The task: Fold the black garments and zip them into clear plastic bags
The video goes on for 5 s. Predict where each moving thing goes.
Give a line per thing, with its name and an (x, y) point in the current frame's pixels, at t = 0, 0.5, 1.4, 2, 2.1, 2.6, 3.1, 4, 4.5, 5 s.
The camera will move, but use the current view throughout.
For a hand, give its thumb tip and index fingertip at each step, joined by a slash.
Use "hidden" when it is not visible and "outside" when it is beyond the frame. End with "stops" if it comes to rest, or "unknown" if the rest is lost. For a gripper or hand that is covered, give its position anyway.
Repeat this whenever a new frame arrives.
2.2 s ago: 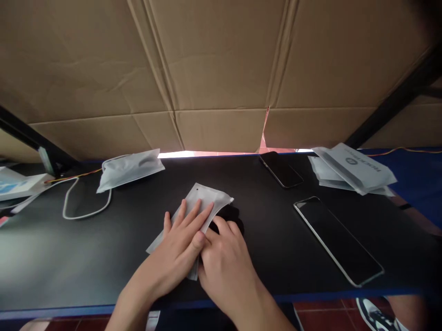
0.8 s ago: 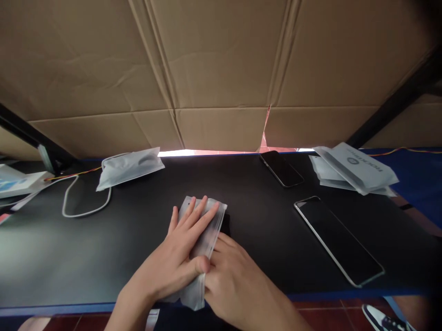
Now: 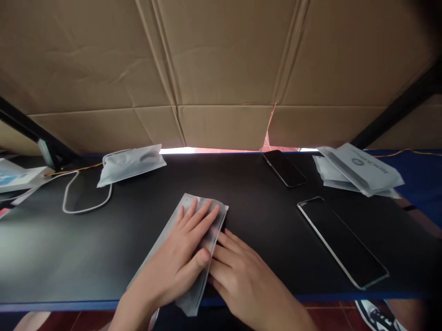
frosted plastic zip bag with barcode label: (186, 250) (187, 245) (192, 250) (193, 255) (194, 257) (195, 244) (195, 242) (144, 233) stops
black fabric garment: (204, 243) (203, 240) (201, 235) (195, 252) (197, 253) (199, 245) (201, 248) (153, 233) (153, 233) (156, 224)
left hand: (213, 257)/(219, 209) (200, 266)/(221, 212) (207, 233)/(214, 207) (222, 202)/(223, 201) (223, 201)/(224, 208) (213, 184)/(214, 191) (212, 193)/(213, 192) (223, 248)/(224, 213) (236, 252)/(236, 217) (166, 223)/(162, 197)
right hand: (207, 270)/(188, 253) (179, 250)/(169, 214) (206, 268)/(198, 274) (235, 206)/(230, 210) (231, 203)/(229, 212) (218, 270)/(226, 294) (239, 246)/(237, 263) (243, 241)/(240, 216) stops

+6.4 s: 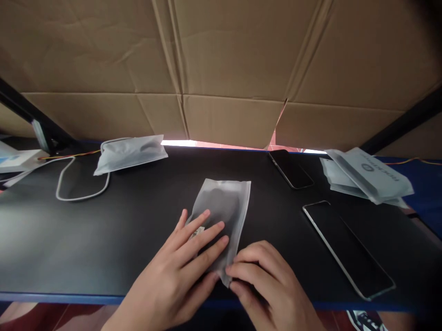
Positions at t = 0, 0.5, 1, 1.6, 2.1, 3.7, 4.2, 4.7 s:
frosted plastic zip bag with barcode label: (214, 225) (211, 223) (226, 245) (223, 245) hidden (105, 226) stops
black fabric garment: (220, 221) (216, 222) (228, 240) (227, 240) (253, 235) (225, 242) (226, 247) (219, 246)
left hand: (207, 262)/(230, 241) (213, 276)/(229, 282) (234, 303)/(245, 282) (228, 268)/(228, 221) unknown
right hand: (235, 277)/(226, 276) (247, 270)/(232, 268) (268, 216)/(265, 212) (244, 240)/(233, 231) (272, 235)/(271, 219) (281, 235)/(266, 222) (292, 245)/(272, 228) (287, 243)/(277, 236)

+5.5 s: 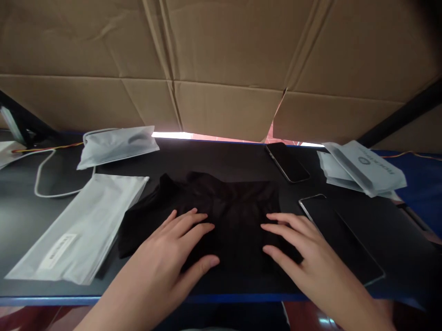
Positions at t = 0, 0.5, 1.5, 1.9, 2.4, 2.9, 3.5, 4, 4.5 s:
black fabric garment: (211, 230) (213, 232) (222, 236) (223, 237) (222, 237) (218, 230) (215, 226) (210, 223) (236, 227)
left hand: (214, 251)/(217, 225) (207, 271)/(213, 257) (208, 192)/(209, 172) (200, 177)/(200, 176) (191, 251)/(201, 232) (193, 220)/(205, 210) (205, 227)/(213, 196) (153, 208)/(145, 215) (242, 219)/(236, 220)
right hand: (270, 237)/(262, 226) (300, 279)/(289, 266) (264, 192)/(256, 180) (276, 181)/(269, 179) (286, 270)/(276, 245) (286, 225)/(285, 213) (256, 234)/(250, 208) (257, 235)/(253, 211) (259, 235)/(253, 212)

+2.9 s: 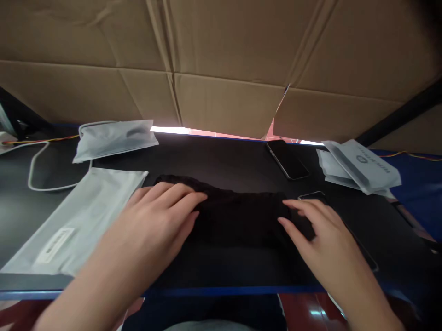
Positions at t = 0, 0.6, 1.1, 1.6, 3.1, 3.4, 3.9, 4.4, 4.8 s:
frosted plastic zip bag with barcode label: (82, 219) (82, 219) (82, 219) (82, 219) (82, 219) (82, 219) (82, 219) (155, 209) (189, 227)
black fabric garment: (220, 225) (216, 222) (211, 219) (237, 223) (235, 226) (250, 222) stops
left hand: (194, 215)/(207, 206) (206, 223)/(214, 192) (153, 203)/(145, 210) (243, 215)/(236, 216) (206, 202)/(189, 221) (279, 236)/(279, 236) (224, 217)/(224, 182) (168, 226)/(172, 225) (173, 201)/(178, 197)
right hand: (286, 221)/(285, 209) (256, 230)/(250, 205) (257, 230)/(253, 207) (259, 231)/(253, 209) (290, 219)/(278, 201) (306, 219)/(288, 203) (308, 220)/(290, 203) (254, 248)/(234, 236) (213, 258)/(202, 256)

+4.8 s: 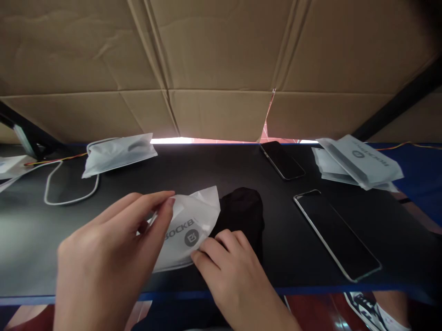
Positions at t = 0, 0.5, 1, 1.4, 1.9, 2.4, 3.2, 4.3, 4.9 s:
frosted plastic zip bag with barcode label: (178, 230) (179, 214) (178, 210) (181, 227) (185, 227) (186, 236) (189, 262) (187, 246) (185, 251)
black fabric garment: (236, 225) (231, 231) (236, 226) (227, 226) (228, 226) (223, 230) (225, 246) (199, 239) (192, 247)
left hand: (162, 207)/(168, 202) (180, 210)/(185, 208) (191, 211)/(193, 212) (199, 215)/(201, 222) (203, 214)/(205, 223) (213, 222)/(220, 229) (209, 228)/(212, 198) (211, 300)/(227, 218) (190, 296)/(204, 205)
right hand: (206, 261)/(195, 258) (227, 262)/(209, 242) (254, 235)/(231, 213) (236, 239)/(214, 221) (223, 239)/(209, 220) (215, 236)/(206, 232) (236, 272)/(212, 241) (175, 255)/(169, 215) (209, 228)/(197, 228)

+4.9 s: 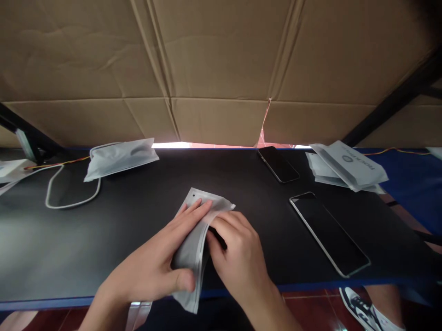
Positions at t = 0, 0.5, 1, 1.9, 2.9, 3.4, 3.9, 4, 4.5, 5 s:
frosted plastic zip bag with barcode label: (192, 246) (191, 244) (199, 251) (201, 248) (195, 237) (175, 230) (112, 235) (112, 235) (112, 235) (134, 228)
black fabric garment: (198, 244) (195, 242) (202, 249) (206, 254) (200, 237) (183, 229) (125, 232) (125, 232) (125, 232) (143, 220)
left hand: (196, 289)/(207, 206) (205, 246)/(212, 205) (212, 271)/(221, 212) (231, 209)/(230, 191) (209, 181)/(214, 175) (198, 236)/(195, 201) (181, 240)/(186, 205) (209, 244)/(212, 206) (213, 236)/(216, 207) (146, 227)/(140, 199)
right hand: (211, 228)/(200, 228) (216, 251)/(198, 233) (209, 240)/(189, 226) (239, 203)/(234, 198) (233, 262)/(237, 283) (244, 235)/(242, 210) stops

